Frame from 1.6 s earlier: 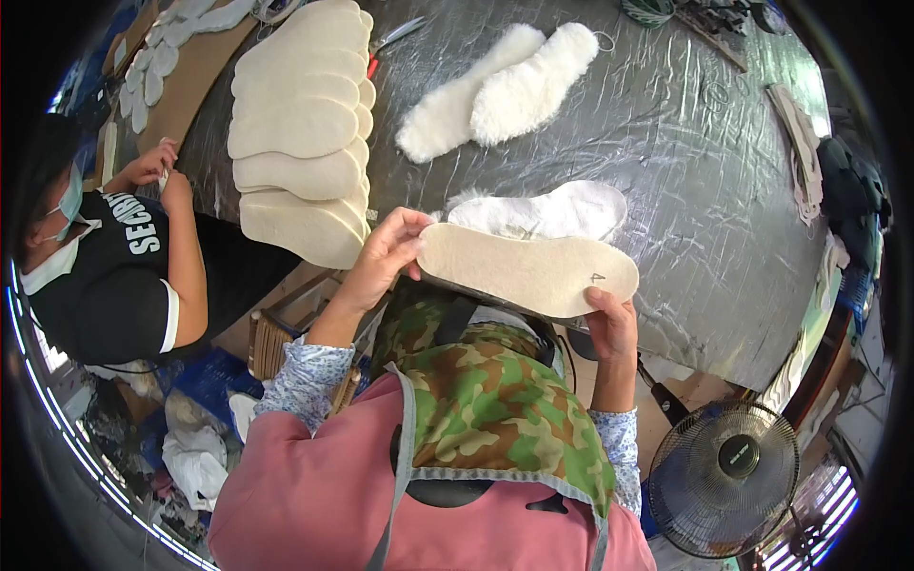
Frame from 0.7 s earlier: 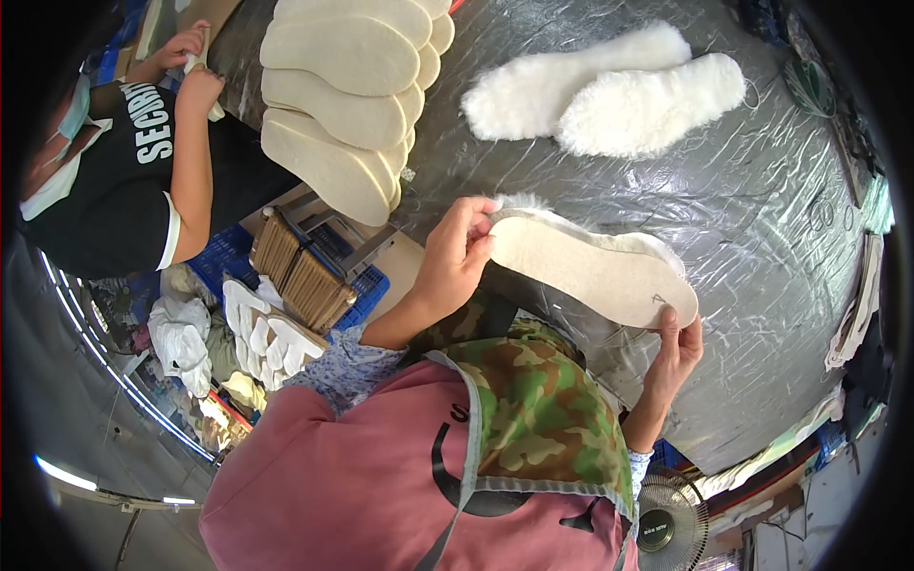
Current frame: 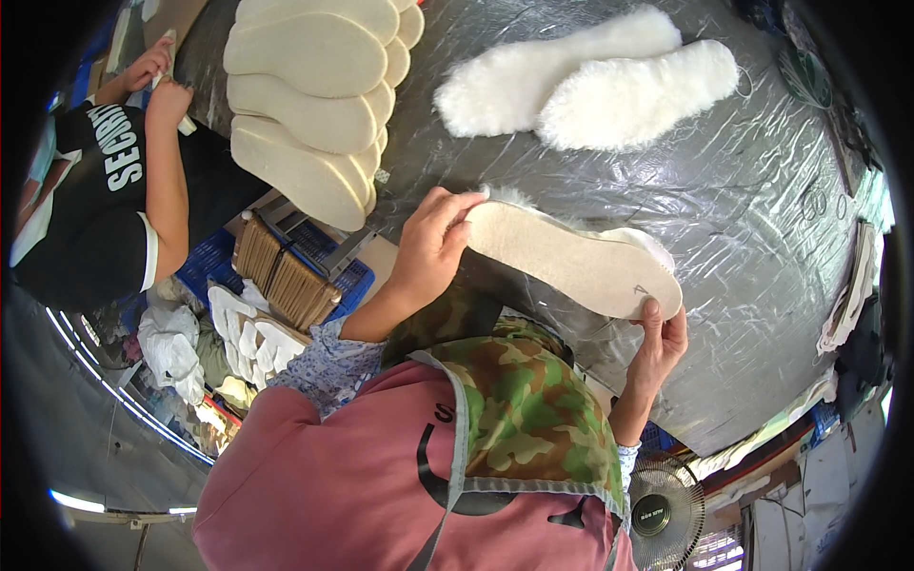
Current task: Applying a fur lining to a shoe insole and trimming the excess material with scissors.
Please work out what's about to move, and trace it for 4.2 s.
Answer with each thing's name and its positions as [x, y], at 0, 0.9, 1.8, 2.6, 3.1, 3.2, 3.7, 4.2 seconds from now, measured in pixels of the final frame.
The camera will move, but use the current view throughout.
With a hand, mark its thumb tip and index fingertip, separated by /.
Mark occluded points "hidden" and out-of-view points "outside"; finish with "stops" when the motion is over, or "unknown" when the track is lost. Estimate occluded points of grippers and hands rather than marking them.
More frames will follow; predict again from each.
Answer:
beige foam insole marked 4: [574, 263] [573, 260] [587, 263] [581, 293] [532, 360] [488, 361] [420, 386] [553, 290]
white fur lining: [586, 230] [586, 230] [586, 230] [586, 230] [598, 253] [597, 248] [578, 224] [578, 224]
left hand: [465, 225]/[480, 198] [468, 221]/[477, 197] [487, 238]/[482, 198] [474, 220]/[485, 197] [589, 216]/[607, 212] [590, 209]/[607, 204] [580, 214]/[598, 188] [471, 289]/[493, 262]
right hand: [656, 302]/[657, 287] [652, 305]/[656, 287] [666, 307]/[664, 295] [650, 351]/[655, 342] [547, 408]/[553, 398] [508, 422]/[508, 411] [454, 425]/[455, 418] [645, 303]/[648, 283]

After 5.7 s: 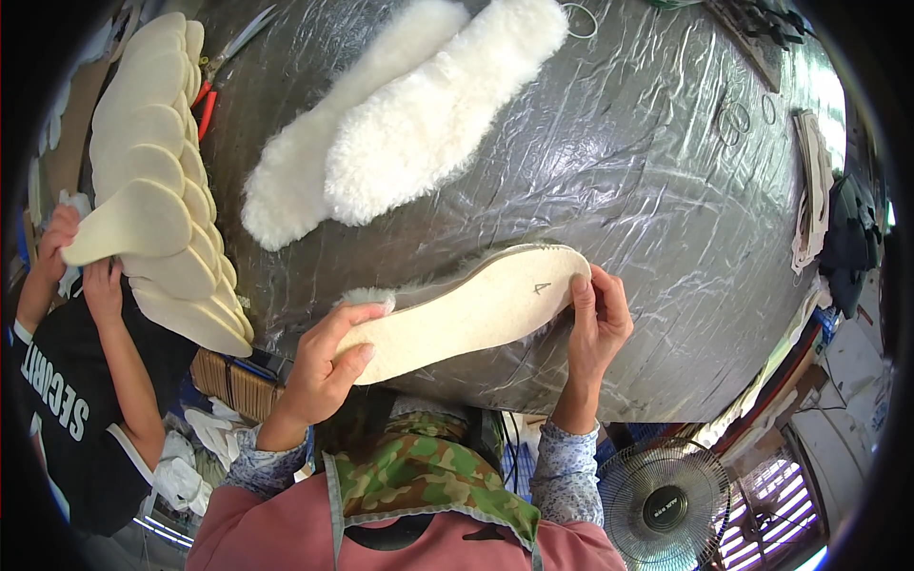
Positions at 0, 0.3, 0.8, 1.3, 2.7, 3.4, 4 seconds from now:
beige foam insole marked 4: [464, 315] [464, 313] [465, 314] [456, 316] [449, 305] [469, 298] [469, 288]
white fur lining: [450, 283] [450, 283] [450, 283] [450, 283] [450, 283] [450, 283] [478, 327]
left hand: [369, 351]/[377, 313] [367, 344]/[377, 309] [371, 348]/[383, 311] [378, 349]/[391, 311] [349, 322]/[354, 296] [394, 335]/[404, 298] [437, 336]/[445, 281]
right hand: [578, 277]/[582, 270] [575, 273]/[580, 265] [576, 267]/[594, 261] [500, 305]/[497, 276] [502, 288]/[500, 259] [492, 284]/[516, 264] [560, 250]/[563, 228]

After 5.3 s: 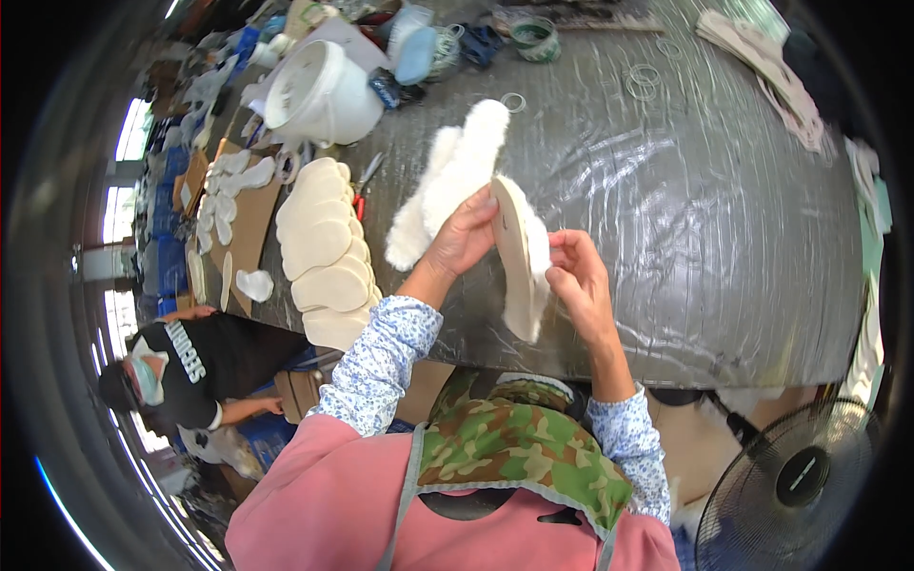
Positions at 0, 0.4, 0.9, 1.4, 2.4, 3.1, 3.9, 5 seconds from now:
beige foam insole marked 4: [513, 257] hidden hidden hidden [468, 312] [439, 385] [495, 326] [486, 330]
white fur lining: [536, 257] [446, 283] [427, 322] [445, 329] [471, 350] [490, 364] [486, 361] [494, 359]
left hand: [491, 197]/[513, 185] [451, 221]/[467, 229] [443, 281]/[462, 262] [462, 309]/[488, 283] [490, 296]/[528, 277] [493, 318]/[497, 304] [496, 314]/[505, 310] [473, 334]/[475, 323]
right hand: [544, 270]/[549, 243] [431, 304]/[454, 262] [444, 284]/[425, 273] [459, 299]/[453, 289] [510, 308]/[503, 305] [512, 340]/[510, 337] [526, 345]/[517, 336] [509, 343]/[507, 332]

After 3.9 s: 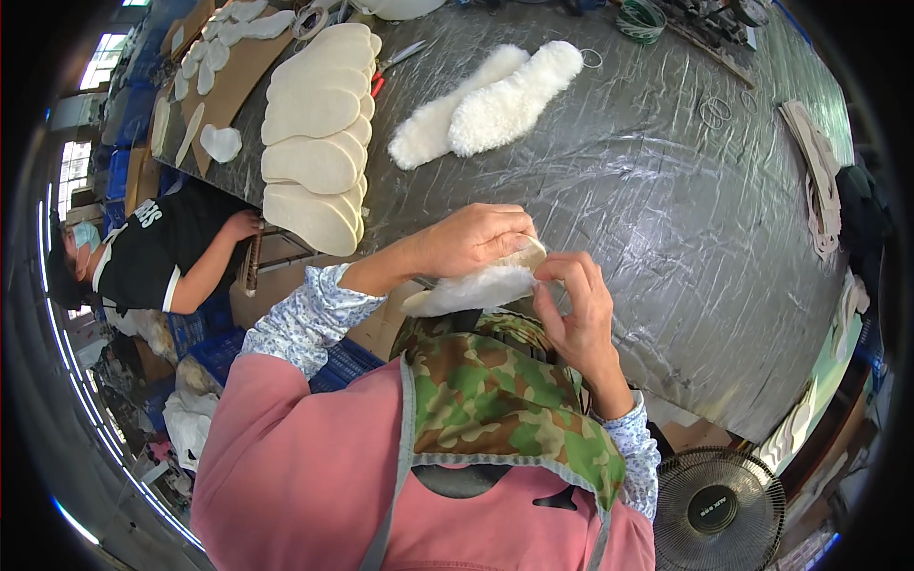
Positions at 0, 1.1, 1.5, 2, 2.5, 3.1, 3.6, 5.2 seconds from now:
beige foam insole marked 4: [517, 257] [506, 259] [514, 256] [500, 252] [493, 251] [552, 238] [531, 240] [545, 198]
white fur lining: [478, 290] [493, 287] [498, 281] [489, 278] [477, 276] [543, 261] [532, 277] [560, 233]
left hand: [524, 246]/[529, 244] [489, 257]/[495, 246] [494, 261]/[499, 250] [481, 261]/[480, 239] [465, 248]/[466, 230] [478, 255]/[501, 241] [490, 259]/[513, 247] [551, 226]/[561, 199]
right hand: [542, 289]/[544, 277] [524, 281]/[532, 269] [528, 273]/[539, 263] [517, 278]/[541, 250] [506, 272]/[512, 257] [604, 270]/[605, 250] [590, 283]/[583, 258] [573, 218]/[590, 209]

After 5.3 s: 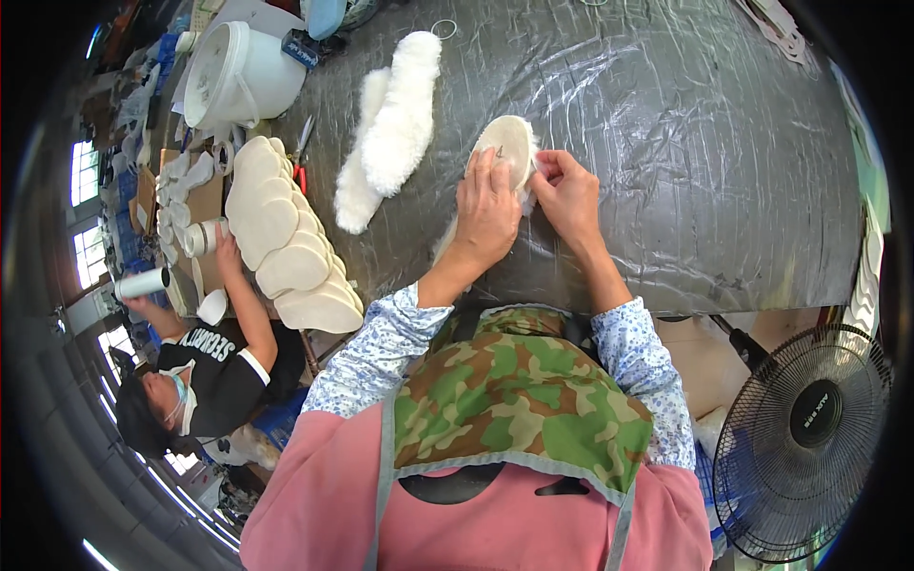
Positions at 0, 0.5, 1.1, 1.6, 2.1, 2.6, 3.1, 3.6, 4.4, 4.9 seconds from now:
beige foam insole marked 4: [490, 177] [490, 171] [488, 173] [488, 202] [490, 200] [496, 200] [493, 199] [481, 200] [481, 238] [510, 229]
white fur lining: [527, 198] [522, 194] [524, 189] [519, 207] [520, 206] [524, 204] [514, 212] [508, 213] [487, 196] [520, 180]
left hand: [514, 196]/[506, 164] [505, 190]/[501, 159] [504, 189]/[503, 153] [508, 187]/[516, 154] [504, 184]/[512, 150] [517, 189]/[514, 147] [510, 187]/[521, 154] [438, 237]/[438, 213] [432, 272]/[438, 239] [477, 293]/[449, 240]
right hand: [538, 174]/[542, 157] [527, 162]/[538, 147] [537, 148]/[531, 148] [557, 149]/[558, 143] [540, 164]/[545, 165] [548, 163]/[552, 164] [545, 205]/[524, 189] [522, 223]/[519, 213] [493, 241]/[479, 243] [530, 198]/[514, 190]

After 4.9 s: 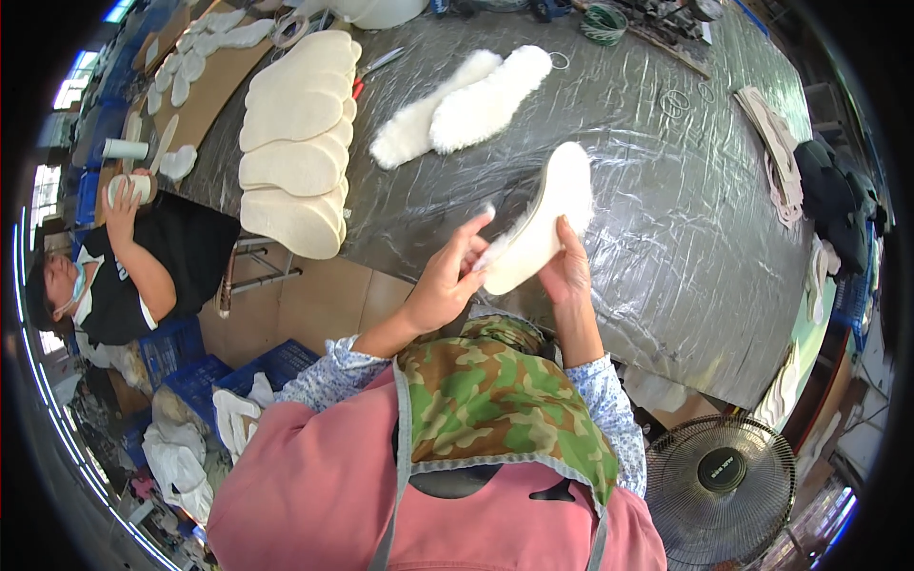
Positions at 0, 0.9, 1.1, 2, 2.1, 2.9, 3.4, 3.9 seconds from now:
beige foam insole marked 4: [534, 237] [437, 193] [414, 209] [266, 204] [254, 202] [271, 174] [265, 239] [279, 299]
white fur lining: [564, 204] [464, 156] [447, 175] [292, 177] [274, 169] [301, 165] [261, 204] [275, 273]
left hand: [485, 276]/[486, 218] [409, 181]/[400, 152] [376, 183]/[366, 155] [224, 184]/[227, 170] [218, 189]/[213, 173] [261, 178]/[249, 149] [238, 239]/[225, 227] [251, 301]/[240, 294]
right hand: [557, 222]/[543, 210] [471, 168]/[465, 169] [439, 152]/[434, 157] [274, 118]/[274, 152] [251, 135]/[271, 156] [273, 112]/[290, 144] [236, 165]/[255, 198] [233, 264]/[242, 276]

